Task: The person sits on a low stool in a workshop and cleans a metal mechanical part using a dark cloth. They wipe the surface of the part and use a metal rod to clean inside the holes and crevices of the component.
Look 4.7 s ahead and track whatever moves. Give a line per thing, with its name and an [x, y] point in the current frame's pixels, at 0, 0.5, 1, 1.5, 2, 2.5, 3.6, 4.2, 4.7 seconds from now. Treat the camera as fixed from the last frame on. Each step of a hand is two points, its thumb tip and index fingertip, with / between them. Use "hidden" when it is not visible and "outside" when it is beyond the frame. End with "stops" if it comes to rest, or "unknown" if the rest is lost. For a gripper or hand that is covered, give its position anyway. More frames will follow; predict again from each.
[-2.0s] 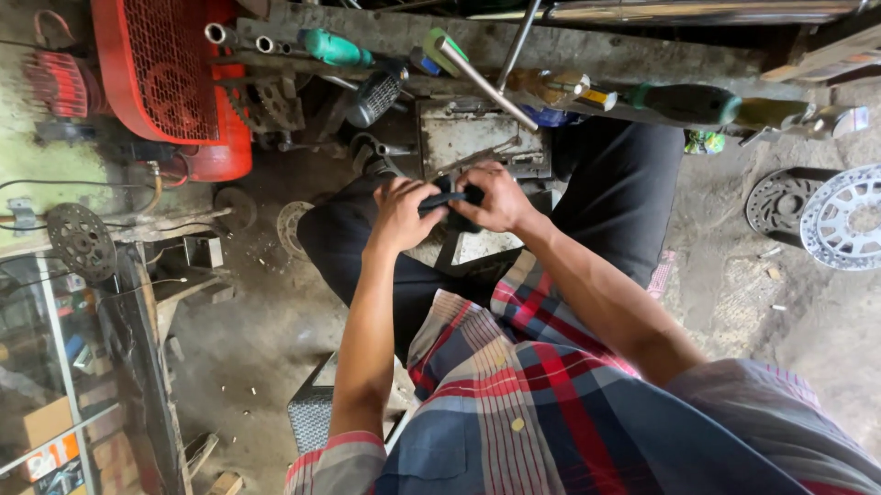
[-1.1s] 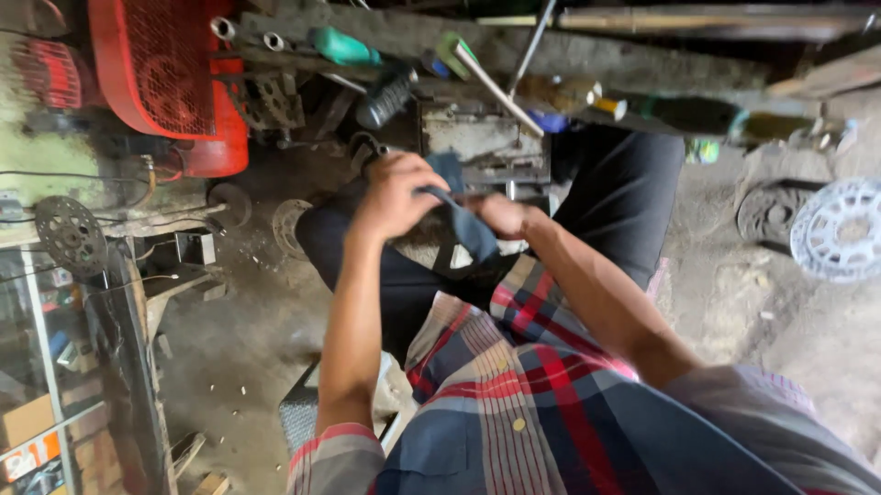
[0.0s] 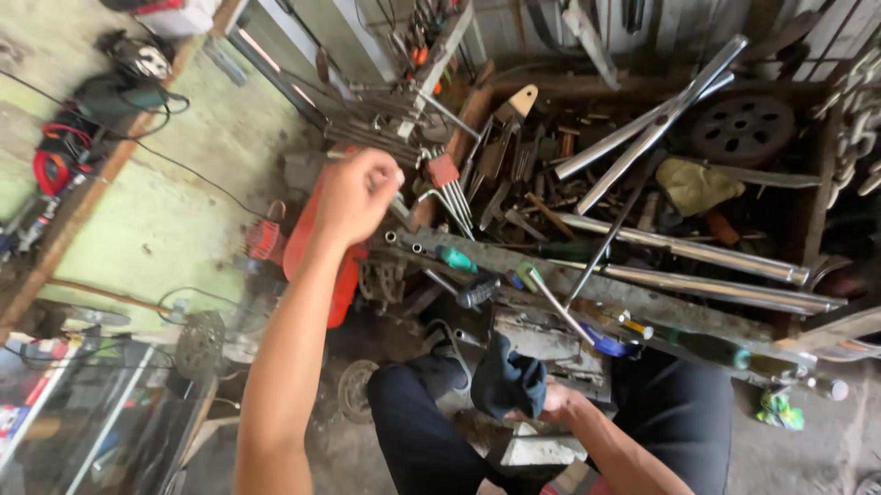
dark blue cloth: [507, 382] [508, 371] [510, 378] [523, 378] [529, 385] [511, 384] [467, 387] [457, 416] [451, 403]
metal T-handle socket wrench: hidden hidden hidden [319, 75] [221, 253] [437, 399] [438, 415] [430, 397] [404, 399]
small thin metal tool: [361, 161] [401, 111] hidden hidden hidden hidden hidden hidden hidden
left hand: [400, 179]/[393, 174] [421, 129]/[418, 115] [375, 83]/[391, 68] [214, 34]/[221, 17] [150, 233]/[159, 228] [405, 381]/[409, 388] [445, 398]/[441, 389] [427, 406]/[423, 407] [366, 401]/[382, 426]
right hand: [512, 403]/[501, 386] [508, 379]/[496, 370] [509, 377]/[495, 378] [527, 371]/[513, 380] [532, 375]/[516, 383] [519, 407]/[515, 395] [448, 410]/[441, 393] [445, 429]/[445, 417] [435, 432]/[442, 411]

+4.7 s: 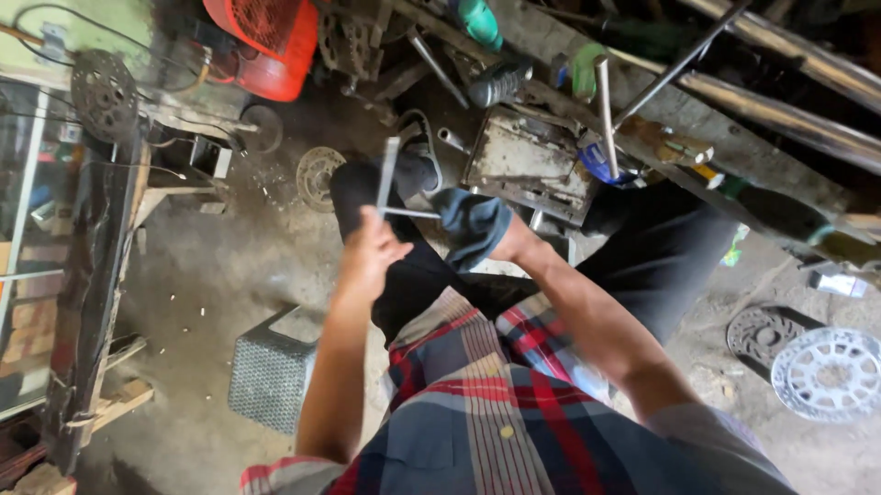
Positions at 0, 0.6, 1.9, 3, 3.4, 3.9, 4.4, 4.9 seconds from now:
dark blue cloth: [472, 227] [488, 228] [531, 244] [578, 206] [556, 213] [573, 201] [576, 216] [600, 211]
metal T-handle socket wrench: [410, 213] [402, 195] [375, 185] [509, 234] [525, 232] [526, 241] [511, 224] [517, 212]
left hand: [364, 210]/[382, 239] [408, 207]/[420, 192] [367, 183]/[387, 180] [516, 220]/[532, 230] [536, 240]/[522, 248] [532, 244]/[515, 253] [508, 218]/[507, 233] [512, 210]/[513, 233]
right hand: [451, 255]/[460, 234] [473, 247]/[463, 218] [536, 238]/[518, 227] [578, 206]/[561, 191] [555, 176]/[553, 198] [551, 181]/[552, 177] [531, 207]/[547, 178] [592, 195]/[612, 177]

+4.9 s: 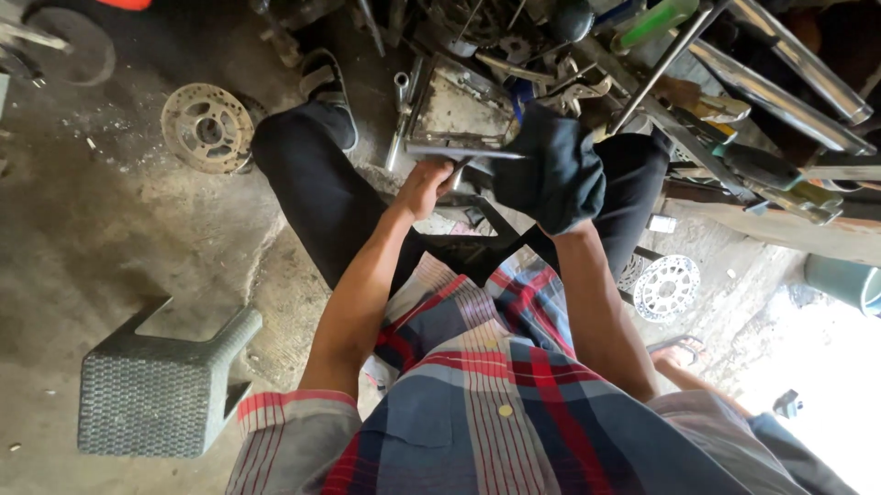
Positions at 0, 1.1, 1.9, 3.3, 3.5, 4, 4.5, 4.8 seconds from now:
dark blue cloth: [553, 169] [509, 201] [512, 217] [475, 148] [479, 148] [476, 162] [476, 156] [476, 166]
metal T-handle socket wrench: [452, 168] [462, 171] [432, 129] [453, 175] [452, 179] [445, 172] [443, 167] [449, 173]
left hand: [447, 165]/[445, 191] [473, 175]/[459, 186] [432, 139]/[434, 164] [462, 178]/[437, 192] [465, 184]/[446, 190] [462, 162]/[445, 179] [452, 153]/[442, 172] [462, 166]/[450, 186]
right hand: [545, 152]/[569, 134] [514, 191]/[509, 177] [541, 182]/[529, 193] [512, 153]/[498, 147] [502, 169]/[496, 154] [505, 161]/[484, 163] [491, 170]/[481, 177] [493, 183]/[478, 184]

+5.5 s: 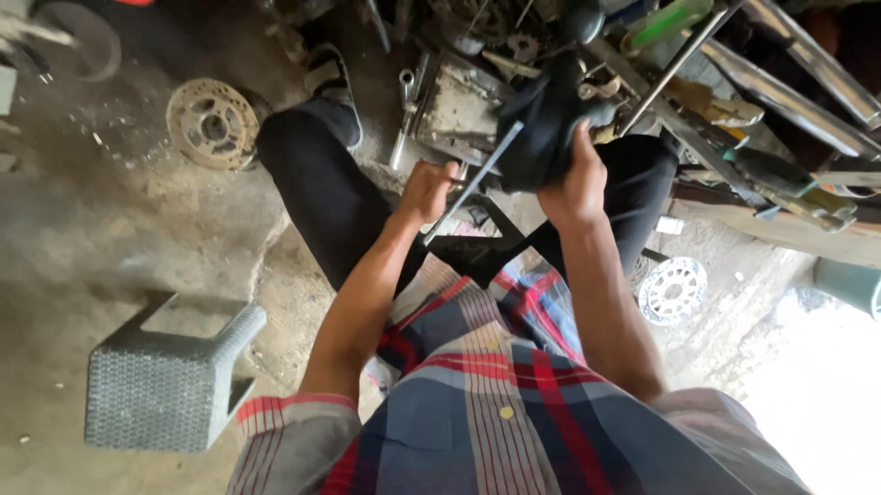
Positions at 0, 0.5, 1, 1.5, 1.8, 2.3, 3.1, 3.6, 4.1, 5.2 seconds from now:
dark blue cloth: [544, 127] [522, 151] [510, 165] [504, 146] [512, 191] [503, 190] [513, 156] [507, 149] [507, 132] [541, 206]
metal T-handle socket wrench: [458, 183] [461, 181] [470, 163] [462, 158] [466, 159] [463, 157] [465, 161] [461, 162] [464, 151] [445, 136]
left hand: [456, 166]/[443, 190] [460, 179]/[467, 174] [485, 173]/[461, 187] [478, 157]/[463, 159] [476, 164]/[453, 169] [476, 165]/[454, 170] [479, 164]/[456, 177] [476, 158]/[460, 166] [475, 152]/[454, 172] [448, 131]/[439, 147]
right hand: [586, 121]/[551, 104] [539, 181]/[541, 150] [511, 157]/[523, 139] [506, 145]/[526, 125] [527, 149]/[509, 171] [517, 158]/[488, 168] [510, 160]/[520, 158] [504, 155]/[518, 142] [504, 139]/[521, 130] [551, 182]/[535, 186]

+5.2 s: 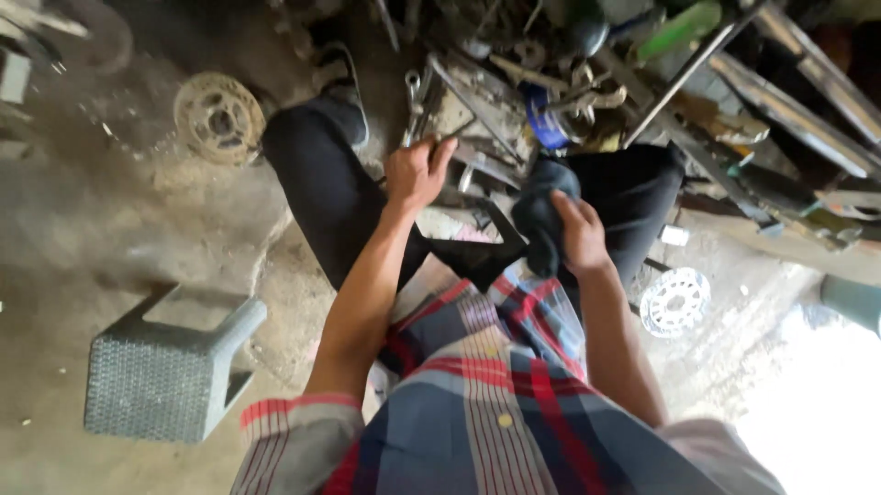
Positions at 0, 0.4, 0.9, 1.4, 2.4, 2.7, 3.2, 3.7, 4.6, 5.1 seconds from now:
dark blue cloth: [544, 209] [540, 162] [528, 171] [533, 177] [499, 155] [487, 185] [520, 121] [521, 129] [503, 152] [521, 136]
metal T-handle socket wrench: [450, 138] [449, 121] [462, 133] [464, 136] [463, 166] [456, 169] [472, 188] [478, 190] [468, 178] [478, 189]
left hand: [453, 133]/[443, 148] [444, 135]/[444, 157] [457, 144]/[452, 174] [454, 146]/[446, 180] [460, 168]/[443, 189] [460, 163]/[440, 184] [475, 185]/[466, 198] [478, 194]/[469, 205] [485, 184]/[471, 194] [492, 196]/[470, 194]
right hand: [554, 186]/[538, 189] [556, 163]/[544, 151] [526, 173]/[532, 167] [552, 162]/[543, 153] [487, 151]/[499, 129] [479, 190]/[486, 170] [528, 104]/[525, 96] [538, 113]/[536, 96] [545, 116]/[501, 117] [554, 116]/[538, 114]

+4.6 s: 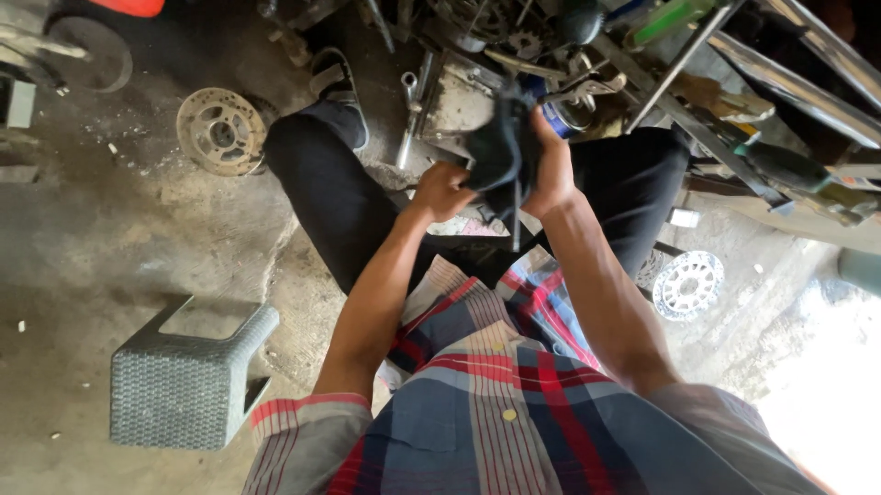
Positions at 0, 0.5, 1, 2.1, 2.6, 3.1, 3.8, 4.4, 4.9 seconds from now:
dark blue cloth: [502, 151] [520, 134] [535, 150] [513, 165] [506, 162] [508, 155] [498, 138] [495, 131] [496, 151]
left hand: [487, 184]/[475, 195] [495, 195]/[474, 195] [487, 177]/[471, 179] [489, 177]/[461, 198] [481, 171]/[460, 189] [485, 182]/[466, 175] [485, 174]/[459, 189] [487, 185]/[461, 201] [481, 191]/[465, 198]
right hand: [542, 112]/[499, 117] [551, 112]/[536, 112] [558, 143]/[551, 128] [524, 135]/[521, 126] [505, 163]/[513, 150] [501, 153]/[507, 137] [494, 143]/[505, 113] [503, 97]/[514, 79] [511, 107]/[484, 116]

